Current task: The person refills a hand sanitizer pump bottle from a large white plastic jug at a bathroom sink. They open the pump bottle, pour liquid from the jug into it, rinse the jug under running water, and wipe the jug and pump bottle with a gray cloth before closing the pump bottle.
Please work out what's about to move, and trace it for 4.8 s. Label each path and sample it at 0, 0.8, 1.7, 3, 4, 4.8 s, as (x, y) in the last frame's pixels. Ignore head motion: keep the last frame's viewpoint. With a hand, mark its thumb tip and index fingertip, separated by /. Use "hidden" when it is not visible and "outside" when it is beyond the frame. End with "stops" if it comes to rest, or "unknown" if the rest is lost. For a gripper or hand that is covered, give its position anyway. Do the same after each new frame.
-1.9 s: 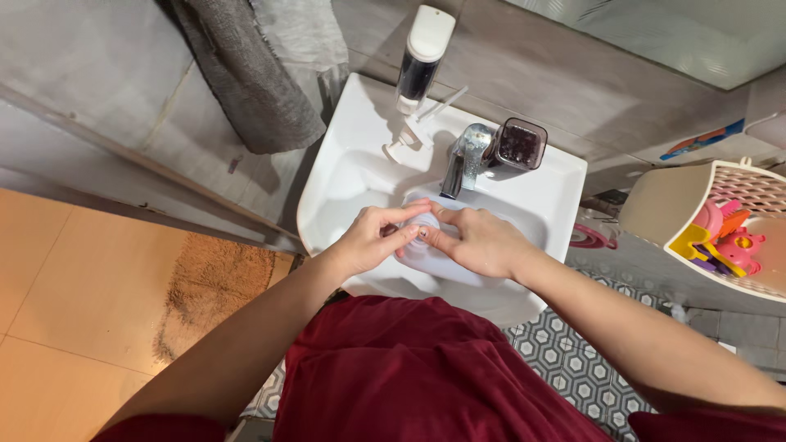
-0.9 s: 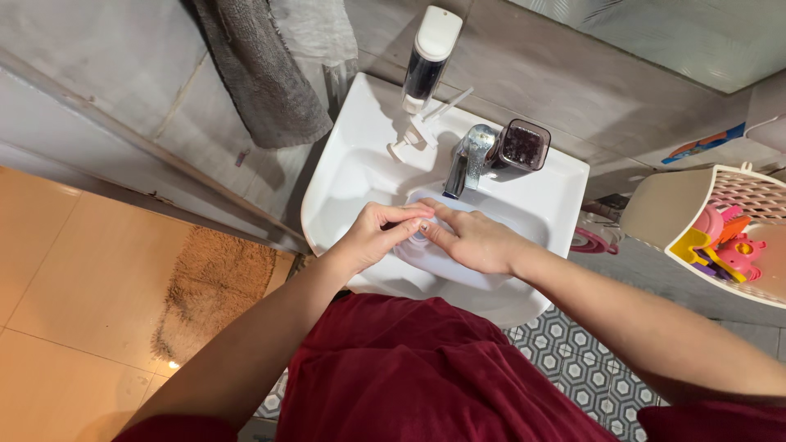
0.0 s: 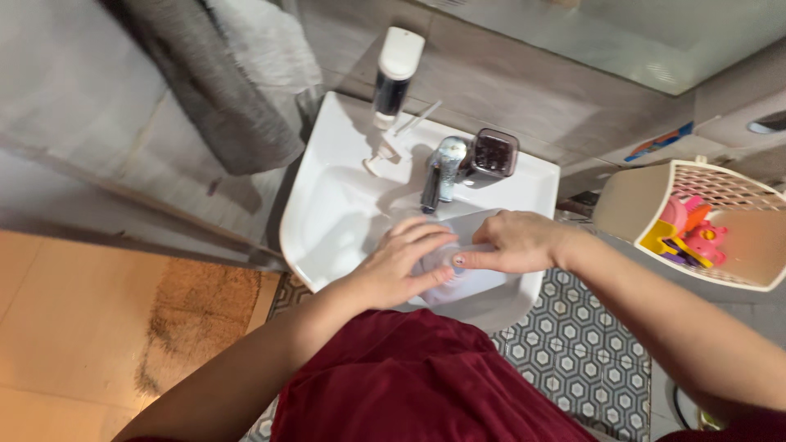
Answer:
large white plastic jug: (459, 260) (487, 244) (555, 251) (455, 261) (430, 256) (430, 256)
white pump lid with tube: (388, 153) (388, 153) (388, 153) (381, 152) (417, 161) (493, 163)
left hand: (452, 277)/(453, 237) (524, 213)/(530, 189) (475, 183)/(491, 166) (448, 179)/(457, 157) (415, 167)/(430, 158) (493, 138)/(491, 144)
right hand: (458, 263)/(493, 260) (514, 216)/(538, 252) (622, 258)/(612, 237) (490, 265)/(490, 250) (474, 250)/(469, 226) (526, 161)/(523, 141)

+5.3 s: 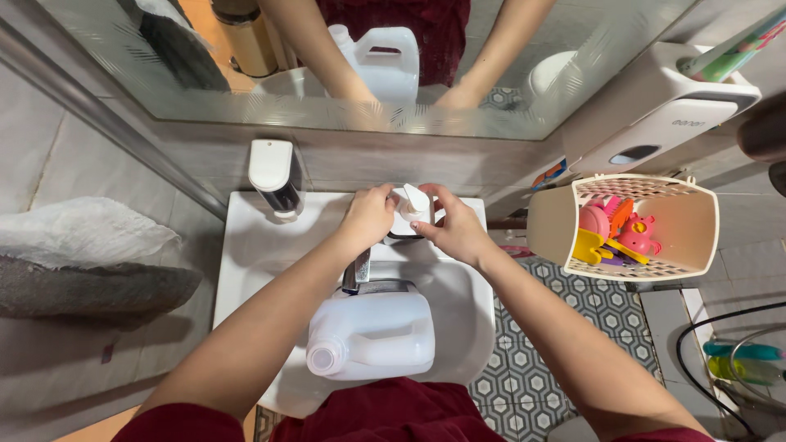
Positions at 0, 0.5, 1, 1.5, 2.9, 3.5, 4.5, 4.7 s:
white pump lid with tube: (410, 210) (404, 212) (406, 212) (405, 209) (416, 224) (414, 224) (429, 224) (437, 226)
dark square pump bottle: (408, 232) (408, 232) hidden hidden hidden hidden (426, 244) (433, 246)
left hand: (393, 197)/(395, 187) (391, 208)/(394, 190) (400, 244)/(399, 205) (409, 251)/(398, 188) (407, 257)/(407, 205) (400, 201)/(392, 212) (414, 256)/(420, 198) (420, 257)/(426, 202)
right hand: (413, 226)/(419, 189) (408, 228)/(414, 191) (411, 232)/(415, 196) (401, 217)/(409, 191) (407, 237)/(416, 208) (428, 198)/(414, 209) (429, 256)/(430, 200) (438, 257)/(436, 202)

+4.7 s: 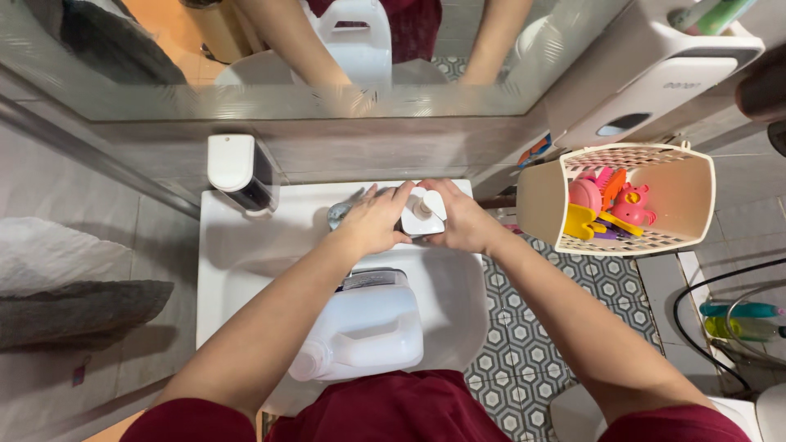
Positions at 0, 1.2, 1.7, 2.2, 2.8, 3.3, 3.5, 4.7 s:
white pump lid with tube: (422, 210) (397, 213) stops
dark square pump bottle: (419, 231) (394, 232) stops
left hand: (408, 243)/(411, 185) (340, 243)/(322, 213) (342, 262)/(348, 270) (311, 255)/(320, 240) (449, 254)/(449, 252) (525, 235)/(515, 230) (521, 226)/(510, 222) (333, 247)/(350, 219)
right hand: (427, 241)/(420, 184) (406, 241)/(421, 190) (387, 264)/(380, 259) (362, 264)/(371, 262) (559, 209)/(564, 208) (546, 232)/(552, 212) (550, 226)/(556, 215) (426, 212)/(402, 226)

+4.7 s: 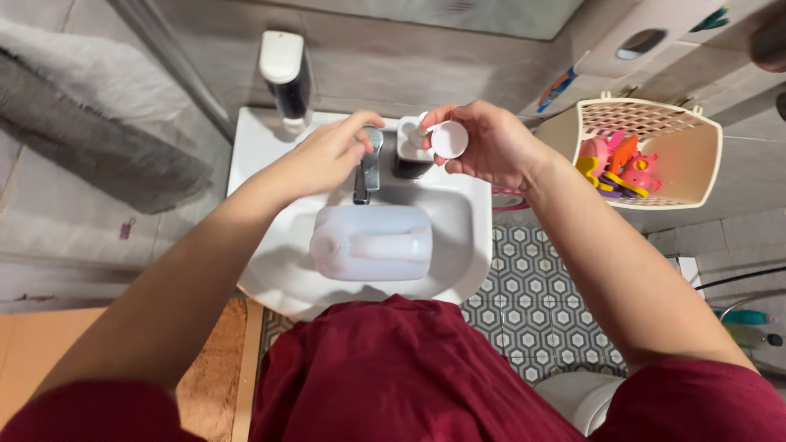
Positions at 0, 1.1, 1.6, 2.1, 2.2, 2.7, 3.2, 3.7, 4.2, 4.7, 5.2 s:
large white plastic jug: (372, 243) (395, 254) (431, 229) (424, 229) (427, 231) (418, 236) (421, 228) (414, 234) (410, 235) (413, 234) (426, 241)
round white screw cap: (450, 139) (401, 223) (460, 163) (455, 149) (436, 172) (415, 194) (419, 195) hidden hidden hidden (458, 232)
left hand: (358, 150)/(376, 128) (385, 252)/(367, 238) (432, 239)/(420, 185) (433, 222)/(416, 184) (434, 221)/(416, 179) (429, 224)/(408, 168) (431, 225)/(410, 169) (428, 229)/(408, 169) (420, 234)/(400, 166) (428, 228)/(403, 165) (378, 196)/(374, 176)
right hand: (452, 114)/(427, 126) (388, 237)/(386, 224) (443, 169)/(446, 170) (458, 165)/(446, 141) (444, 188)/(425, 158) (420, 221)/(408, 180) (431, 188)/(449, 185) (399, 213)/(387, 183) (391, 221)/(394, 193) (384, 205)/(407, 183) (460, 259)/(473, 222)

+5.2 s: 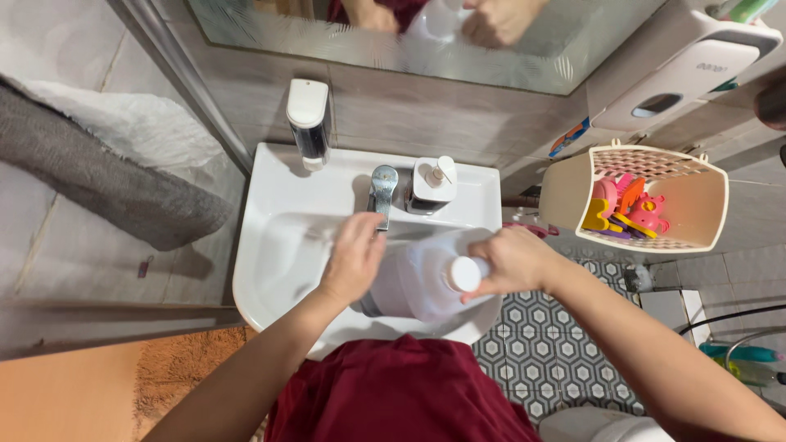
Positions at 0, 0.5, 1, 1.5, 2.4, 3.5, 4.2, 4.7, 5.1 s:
large white plastic jug: (430, 277) (432, 272) (418, 280) (431, 275) (428, 277) (444, 273) (454, 269) stops
round white screw cap: (464, 274) (510, 309) (480, 327) (506, 304) hidden (471, 235) (505, 225) (521, 225) (519, 226)
left hand: (388, 236)/(384, 216) (383, 207)/(391, 223) (384, 199)/(395, 215) (396, 282)/(411, 259) (417, 260)/(412, 233) (437, 278)/(427, 230) (370, 250)/(363, 255) (455, 261)/(449, 228) (379, 258)/(377, 247)
right hand: (467, 302)/(479, 263) (501, 289)/(496, 276) (483, 308)/(472, 295) (493, 265)/(486, 263) (450, 300)/(432, 264) (471, 283)/(466, 268) (505, 280)/(499, 274) (504, 269)/(521, 273) (500, 272)/(515, 277)

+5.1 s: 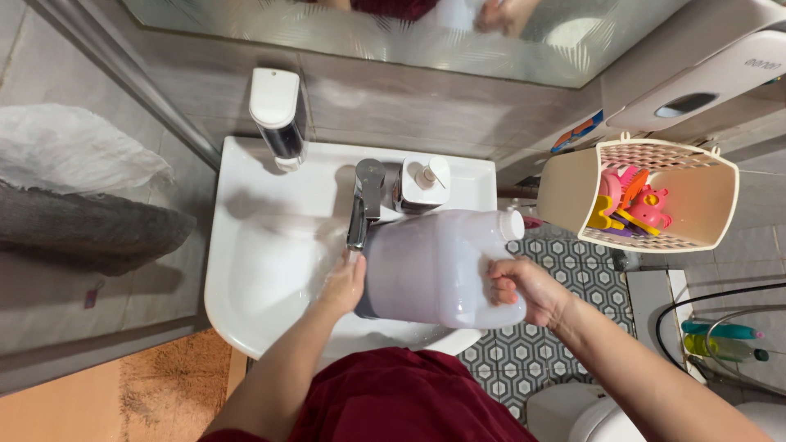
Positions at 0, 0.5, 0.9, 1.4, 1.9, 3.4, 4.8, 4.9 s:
large white plastic jug: (440, 268) (432, 281) (424, 286) (464, 285) (461, 284) (467, 278) (459, 310) (452, 312)
round white screw cap: (512, 225) (465, 235) (447, 233) (481, 231) (474, 234) (480, 228) (437, 255) (432, 257)
left hand: (364, 256)/(361, 244) (381, 278)/(364, 257) (415, 285)/(400, 244) (366, 260)/(363, 261) (360, 270)/(366, 256) (331, 211)/(334, 193) (464, 269)/(457, 245) (458, 269)/(452, 254)
right hand: (492, 274)/(507, 280) (464, 294)/(465, 295) (451, 297)/(439, 289) (505, 306)/(491, 296) (508, 306)/(502, 303) (511, 299)/(499, 292) (486, 317)/(469, 299) (482, 320)/(469, 301)

